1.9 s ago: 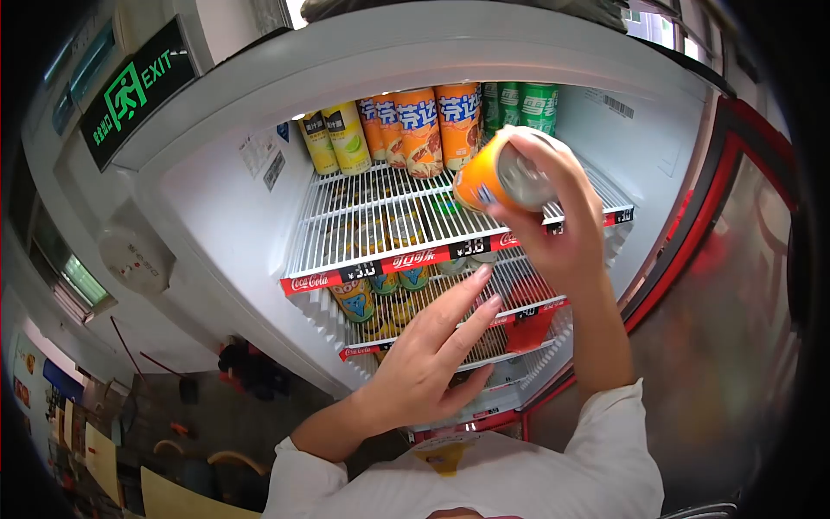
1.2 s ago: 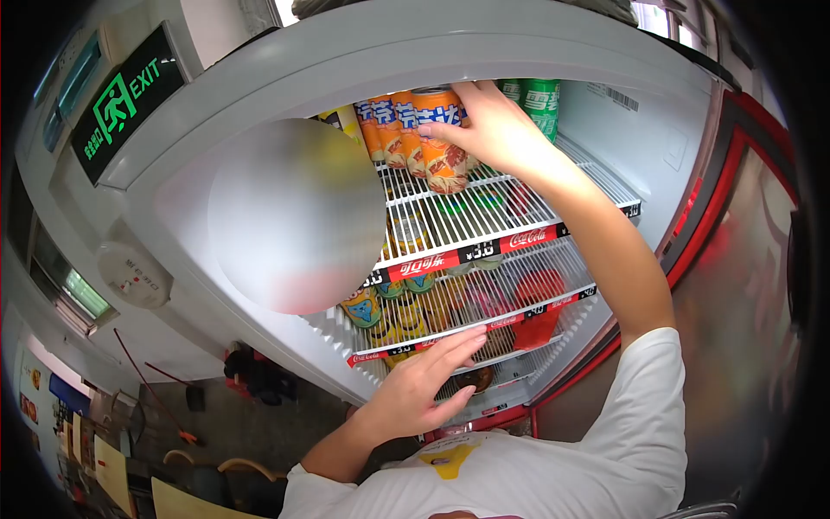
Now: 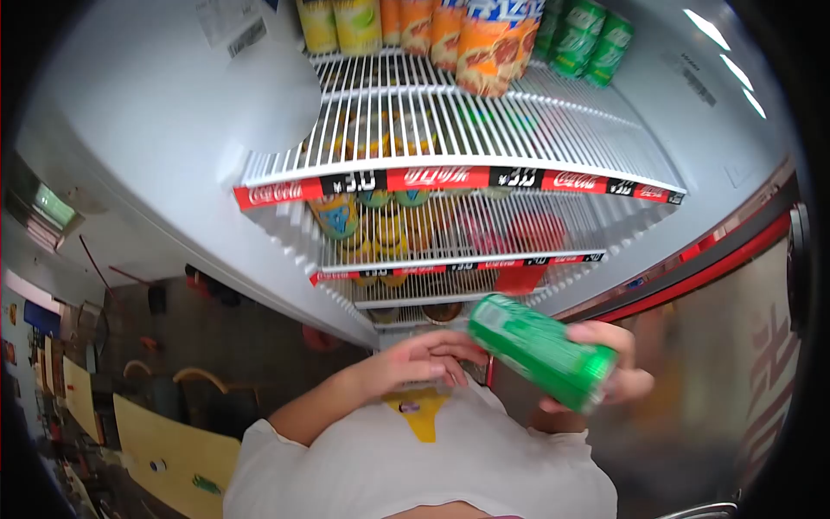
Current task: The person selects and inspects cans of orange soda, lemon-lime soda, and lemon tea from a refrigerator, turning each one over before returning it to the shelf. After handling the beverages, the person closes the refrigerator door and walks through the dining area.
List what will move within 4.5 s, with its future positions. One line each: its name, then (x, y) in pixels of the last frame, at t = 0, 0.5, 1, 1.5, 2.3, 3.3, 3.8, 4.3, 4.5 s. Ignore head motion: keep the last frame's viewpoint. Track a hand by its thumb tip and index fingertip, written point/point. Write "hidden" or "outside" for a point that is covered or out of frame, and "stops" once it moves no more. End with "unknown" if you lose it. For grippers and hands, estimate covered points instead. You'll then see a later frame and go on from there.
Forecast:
green Sprite can: (541, 350) (442, 287) (431, 264) stops
green Sprite can: (576, 38) (576, 38) (576, 38) (576, 38) (577, 45) (522, 346) (478, 281) (460, 257) (460, 256)
left hand: (444, 369)/(475, 340) (428, 299)/(440, 296) (407, 296)/(417, 292) (398, 310)/(419, 308) (401, 345)/(421, 346) (435, 329)/(465, 328) (443, 311)/(452, 294) (433, 318)/(453, 311) (420, 319)/(442, 312)
right hand: (527, 399)/(606, 371) (436, 298)/(455, 282) (422, 284)/(438, 259) (550, 297)/(551, 278) (577, 16)/outside (521, 379)/(546, 316) (472, 294)/(488, 267) (453, 259)/(460, 231) (466, 280)/(479, 252)

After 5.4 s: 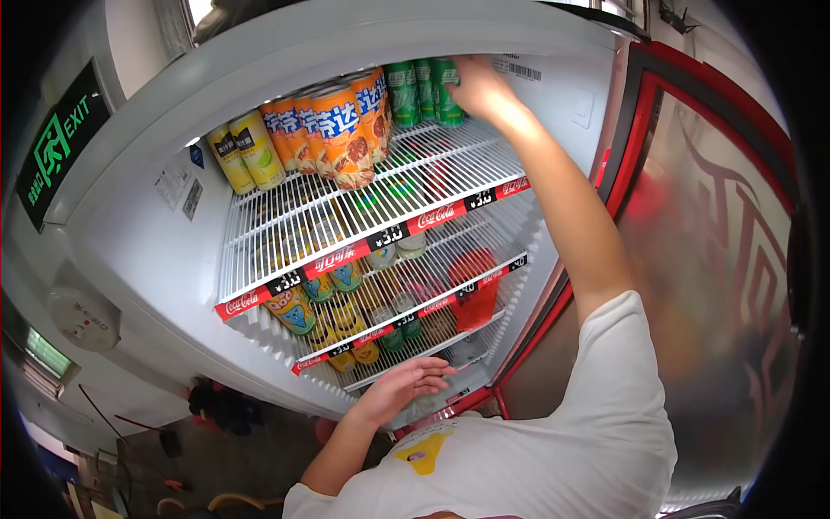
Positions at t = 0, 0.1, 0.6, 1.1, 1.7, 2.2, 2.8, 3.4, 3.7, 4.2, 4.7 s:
green Sprite can: (449, 92) (449, 92) (448, 90) (448, 90) (449, 93) (458, 109) (474, 338) (429, 302) (418, 294) stops
left hand: (420, 368)/(444, 363) (411, 373)/(437, 366) (396, 381)/(419, 375) (401, 377)/(425, 371) (415, 375)/(438, 368) (406, 378)/(429, 373) (435, 364)/(456, 357) (426, 346)/(432, 340) (413, 352)/(425, 344) (395, 369)/(418, 359) (408, 389)/(431, 374)
right hand: (448, 81)/(449, 56) (448, 82)/(452, 57) (571, 101)/(534, 115) (582, 106)/(544, 116) (437, 80)/(442, 51) (448, 123)/(450, 67) (473, 365)/(478, 324) (424, 309)/(427, 285) (417, 312)/(418, 287) (491, 194)/(488, 205) (400, 83)/(402, 59)

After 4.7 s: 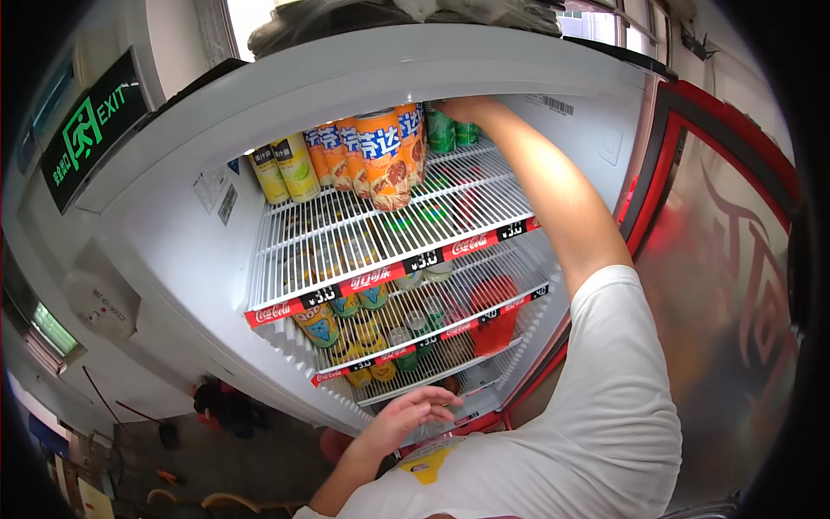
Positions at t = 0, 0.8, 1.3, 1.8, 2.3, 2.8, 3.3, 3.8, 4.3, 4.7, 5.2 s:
green Sprite can: (440, 127) (453, 133) (452, 125) (456, 127) (487, 147) (470, 379) (433, 349) (427, 346) stops
left hand: (428, 407)/(451, 395) (451, 397)/(472, 393) (438, 403)/(459, 397) (436, 406)/(456, 400) (450, 381)/(472, 375) (429, 397)/(456, 390) (427, 369)/(438, 367) (404, 395)/(418, 388) (438, 344)/(461, 319) (493, 336)/(510, 310) (505, 270)/(506, 192)
right hand: (437, 108)/(439, 84) (441, 118)/(439, 88) (437, 114)/(440, 79) (446, 116)/(444, 84) (476, 145)/(488, 106) (473, 406)/(483, 364) (430, 362)/(438, 341) (453, 380)/(451, 363) (456, 124)/(455, 90) (451, 113)/(456, 83) (441, 102)/(449, 69)

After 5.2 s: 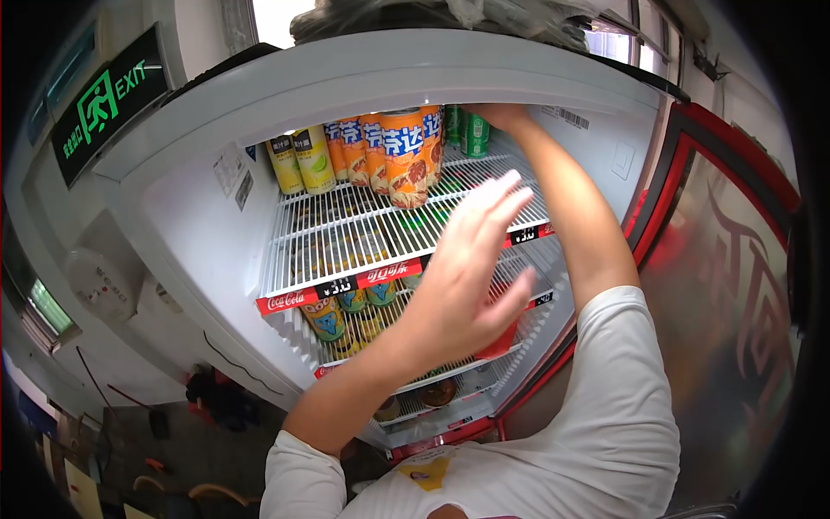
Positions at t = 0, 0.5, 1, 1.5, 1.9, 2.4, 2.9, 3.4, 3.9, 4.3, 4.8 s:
green Sprite can: (475, 131) (522, 172) (513, 379) (460, 342) (457, 341) (452, 338) (452, 338) (452, 338) (452, 338) (455, 340) (496, 358)
left hand: (525, 270)/(531, 196) (513, 257)/(503, 181) (492, 401)/(496, 361) (468, 402)/(458, 365) (462, 404)/(460, 373) (449, 406)/(451, 385) (448, 406)/(451, 387) (437, 408)/(442, 392) (432, 403)/(426, 377) (443, 394)/(434, 365) (467, 405)/(471, 360)
right hand: (461, 107)/(470, 75) (518, 182)/(541, 145) (504, 399)/(519, 351) (454, 348)/(466, 333) (443, 347)/(453, 332) (487, 362)/(492, 339) (483, 359)/(489, 364) (480, 359)/(478, 368) (482, 358)/(479, 343) (449, 354)/(458, 336) (486, 375)/(514, 347)

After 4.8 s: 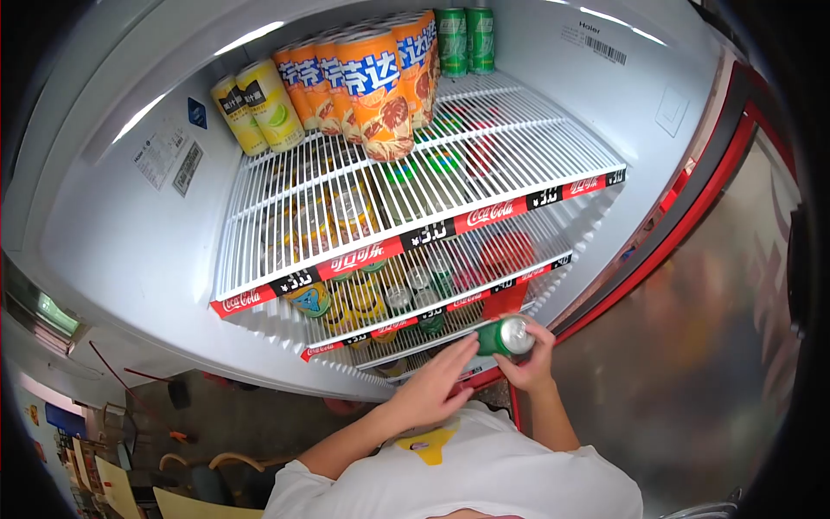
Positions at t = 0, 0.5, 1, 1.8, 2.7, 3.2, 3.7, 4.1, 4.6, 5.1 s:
green Sprite can: (431, 311) (431, 311) (431, 311) (431, 311) (433, 310) (486, 353) (587, 217) (528, 88) (492, 64) (484, 56)
green Sprite can: (503, 337) (617, 205) (493, 77) (452, 55) stops
left hand: (469, 389)/(474, 340) (513, 406)/(553, 355) (443, 413)/(461, 372) (398, 422)/(408, 406) (423, 349)/(413, 323) (446, 405)/(466, 371) (514, 345)/(554, 265) (453, 365)/(480, 325) (422, 401)/(443, 375) (418, 403)/(436, 380)
right hand: (493, 354)/(525, 327) (589, 235)/(688, 195) (491, 70)/(507, 22) (476, 70)/(479, 31) (432, 329)/(444, 314) (472, 382)/(494, 348) (586, 294)/(641, 220) (527, 72)/(531, 33) (499, 35)/(494, 14) (500, 45)/(495, 20)

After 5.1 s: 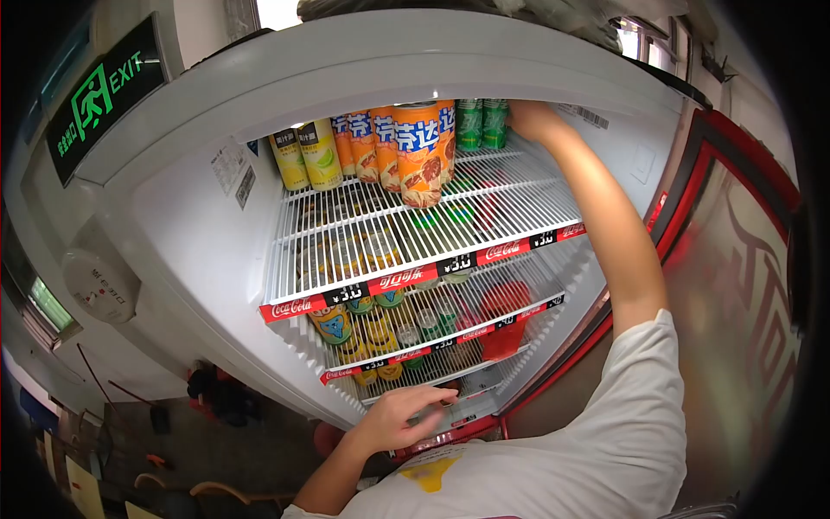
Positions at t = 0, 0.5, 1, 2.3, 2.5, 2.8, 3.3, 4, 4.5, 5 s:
green Sprite can: (429, 330) (429, 330) (429, 330) (429, 330) (429, 330) (429, 330) (429, 330) (429, 330) (429, 328) (457, 360)
green Sprite can: (447, 317) (447, 317) (453, 318) (591, 264) (561, 169) (539, 147) (522, 128) (510, 157) stops
left hand: (436, 417)/(454, 393) (419, 423)/(424, 407) (450, 400)/(452, 374) (542, 366)/(561, 298) (508, 388)/(529, 331) (436, 417)/(446, 371) (424, 427)/(435, 391) (418, 424)/(420, 401) (441, 386)/(427, 361) (454, 400)/(441, 363)
right hand: (509, 115)/(505, 93) (494, 419)/(476, 421) (455, 334)/(455, 310) (574, 303)/(624, 269) (547, 195)/(568, 157) (531, 137)/(547, 105) (514, 112)/(521, 84) (522, 416)/(493, 413) (442, 343)/(435, 317) (455, 368)/(468, 341)

